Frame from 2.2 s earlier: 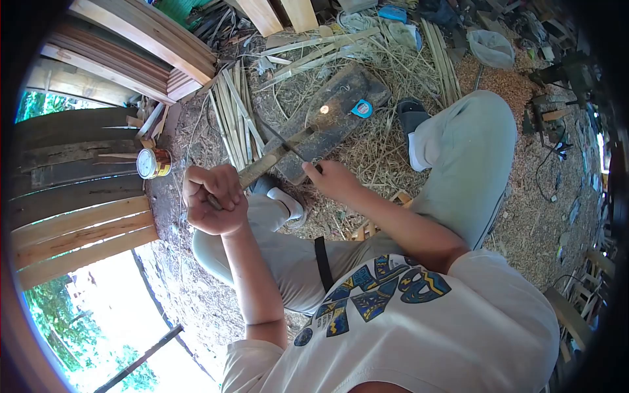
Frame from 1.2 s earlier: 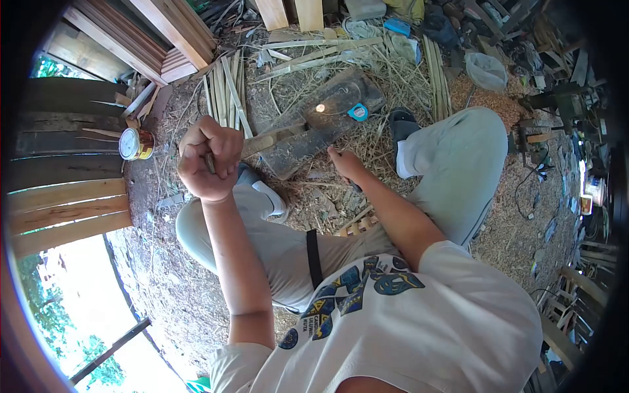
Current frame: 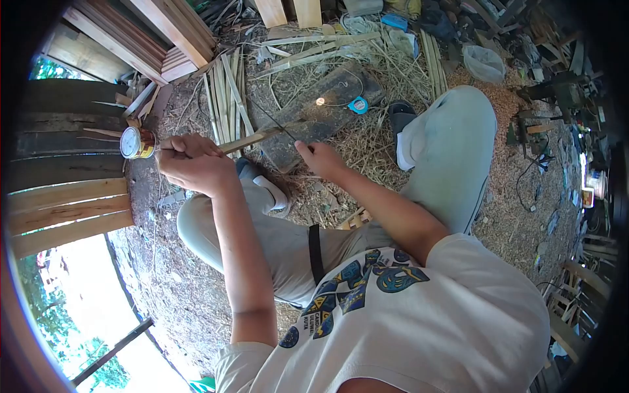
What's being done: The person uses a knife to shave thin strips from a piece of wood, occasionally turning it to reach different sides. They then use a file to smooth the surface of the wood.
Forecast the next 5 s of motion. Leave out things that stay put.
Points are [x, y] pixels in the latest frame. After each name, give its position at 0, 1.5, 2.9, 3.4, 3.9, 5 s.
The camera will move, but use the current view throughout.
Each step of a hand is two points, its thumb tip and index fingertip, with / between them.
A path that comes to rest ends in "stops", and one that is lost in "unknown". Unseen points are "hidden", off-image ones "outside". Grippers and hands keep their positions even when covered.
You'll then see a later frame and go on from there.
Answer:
flat bamboo strip: [244, 142] [241, 136] [253, 131] [250, 131] [247, 130] [254, 129]
long knife with black handle: [278, 126] [272, 130] [316, 145] [316, 150] [272, 134] [289, 129]
left hand: [161, 148]/[181, 141] [163, 139]/[179, 135] [173, 121]/[190, 126] [170, 123]/[187, 125] stops
right hand: [296, 144]/[307, 161] [296, 151]/[302, 162] [323, 169]/[330, 172] [322, 171]/[326, 174] [296, 162]/[300, 158] [305, 159]/[313, 167]

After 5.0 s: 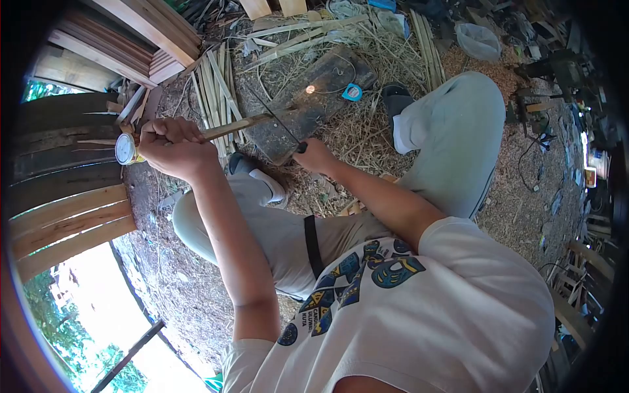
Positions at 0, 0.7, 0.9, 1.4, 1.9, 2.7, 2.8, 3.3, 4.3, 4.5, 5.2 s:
long knife with black handle: [278, 121] [315, 131] [299, 128] [307, 134] [297, 133] [313, 129] [319, 131] [306, 122] [252, 101] [231, 107] [293, 112]
left hand: [149, 130]/[163, 128] [144, 134]/[158, 132] [151, 124]/[170, 128] [148, 139]/[168, 146] [149, 139]/[169, 147] [155, 141]/[187, 141] [151, 122]/[187, 126] [144, 140]/[148, 136] [158, 127]/[179, 134] [158, 129]/[179, 138] [164, 136]/[181, 153]
right hand: [296, 150]/[305, 157] [323, 157]/[336, 163] [303, 154]/[314, 161] [313, 156]/[323, 163] [302, 158]/[308, 166] [317, 155]/[325, 158] [331, 158]/[340, 167] [314, 151]/[320, 154] [271, 124]/[282, 137] [255, 128]/[268, 145] [310, 126]/[318, 143]

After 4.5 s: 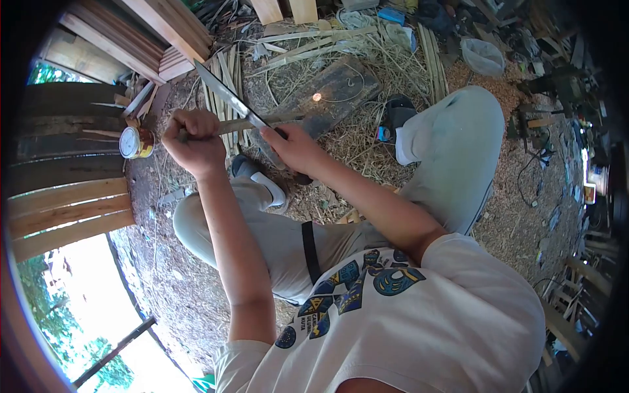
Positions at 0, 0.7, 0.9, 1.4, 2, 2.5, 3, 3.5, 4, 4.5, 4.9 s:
flat bamboo strip: [239, 125] [238, 133] [237, 132] [234, 129] [245, 119] [242, 119] [239, 114] [245, 109] [238, 104] [241, 110] [236, 111]
long knife with black handle: [241, 107] [299, 117] [298, 114] [258, 109] [307, 116] [284, 119] [250, 96] [323, 128] [244, 94] [318, 126] [268, 108]
left hand: [170, 121]/[190, 132] [176, 129]/[190, 147] [174, 126]/[188, 145] [182, 120]/[196, 143] [186, 104]/[198, 126] [177, 110]/[194, 130] [185, 101]/[198, 123] [194, 86]/[205, 111] [201, 85]/[214, 110] [188, 93]/[200, 117] [183, 101]/[199, 121]
right hand: [263, 129]/[275, 147] [315, 133]/[322, 149] [313, 132]/[319, 148] [279, 130]/[285, 148] [309, 139]/[317, 141] [293, 145]/[299, 137] [273, 137]/[278, 127] [333, 153]/[340, 158] [272, 140]/[280, 137] [327, 154]/[333, 157] [286, 145]/[292, 140]

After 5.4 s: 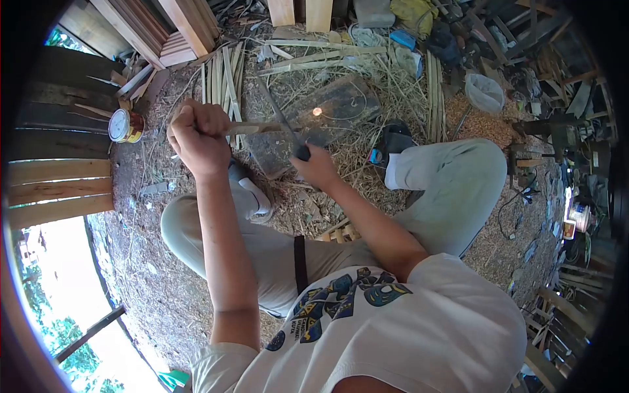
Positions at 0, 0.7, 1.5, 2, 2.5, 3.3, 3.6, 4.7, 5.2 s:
flat bamboo strip: [245, 128] [249, 125] [246, 126] [239, 132] [246, 134] [234, 128] [235, 124] [232, 131] [235, 126]
long knife with black handle: [285, 123] [310, 140] [318, 151] [289, 149] [314, 149] [313, 152] [290, 124] [241, 110] [303, 138]
left hand: [185, 109]/[199, 127] [201, 95]/[215, 119] [166, 128]/[185, 117] [170, 142]/[176, 135] [179, 135]/[184, 130] [172, 113]/[183, 109] [181, 95]/[183, 99] [174, 109]/[193, 112] [173, 104]/[188, 106]
right hand: [294, 158]/[299, 155] [313, 172]/[318, 177] [323, 178]/[327, 184] [294, 174]/[299, 170] [318, 176]/[322, 178] [319, 176]/[324, 182] [291, 146]/[298, 161] [268, 141]/[272, 150] [311, 154]/[313, 175]

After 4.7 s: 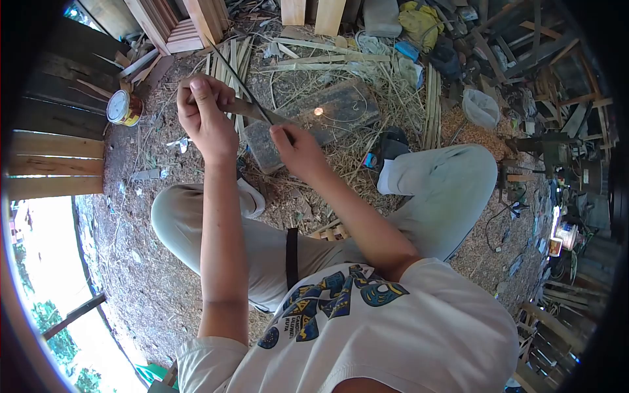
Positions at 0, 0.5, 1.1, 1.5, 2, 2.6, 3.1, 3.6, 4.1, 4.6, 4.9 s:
flat bamboo strip: [249, 110] [251, 106] [252, 111] [247, 109] [252, 115] [251, 114] [258, 112] [256, 116] [258, 118] [250, 122] [253, 126]
long knife with black handle: [252, 96] [305, 134] [315, 147] [269, 103] [318, 142] [288, 127] [287, 118] [311, 139] [257, 115] [309, 136] [263, 119]
left hand: [194, 80]/[212, 87] [193, 76]/[207, 80] [190, 91]/[206, 91] [178, 95]/[184, 98] [173, 105]/[192, 108] [182, 97]/[194, 83] [191, 95]/[205, 101] [190, 113]/[199, 112] [189, 118]/[197, 117] [181, 119]/[190, 121] [191, 128]/[196, 129]
right hand: [276, 129]/[277, 140] [311, 150]/[311, 171] [322, 161]/[327, 179] [284, 134]/[286, 147] [326, 151]/[332, 172] [294, 138]/[294, 154] [293, 133]/[295, 147] [316, 149]/[321, 172] [282, 139]/[286, 154] [318, 147]/[327, 170] [281, 140]/[283, 154]

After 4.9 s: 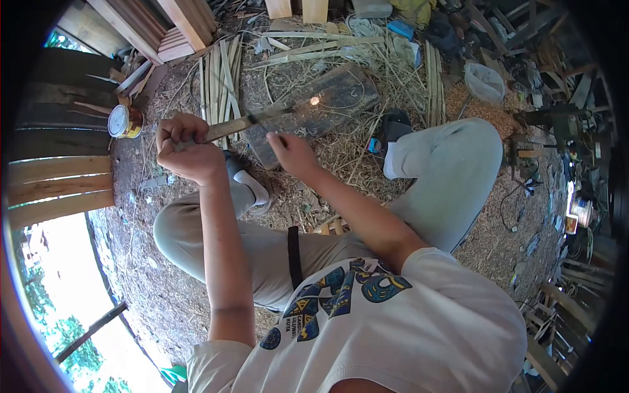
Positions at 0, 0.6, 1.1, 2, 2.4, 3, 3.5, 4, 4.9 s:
flat bamboo strip: [231, 127] [216, 126] [217, 126] [228, 123] [221, 122] [227, 122] [220, 137] [221, 137] [229, 130]
long knife with black handle: [252, 116] [303, 127] [303, 125] [310, 126] [303, 128] [204, 118] [218, 124] [225, 125] [225, 118]
left hand: [170, 139]/[176, 138] [155, 143]/[164, 140] [157, 139]/[166, 133] [163, 131]/[173, 130] [159, 137]/[169, 135] [159, 133]/[167, 131] [154, 154]/[164, 152] [166, 144]/[176, 141] [176, 135]/[183, 136]
right hand: [271, 135]/[277, 149] [308, 135]/[315, 158] [307, 137]/[317, 157] [317, 131]/[329, 151] [308, 135]/[314, 153] [231, 142]/[249, 154] [239, 151]/[253, 165] [243, 146]/[259, 160] [250, 143]/[266, 159]

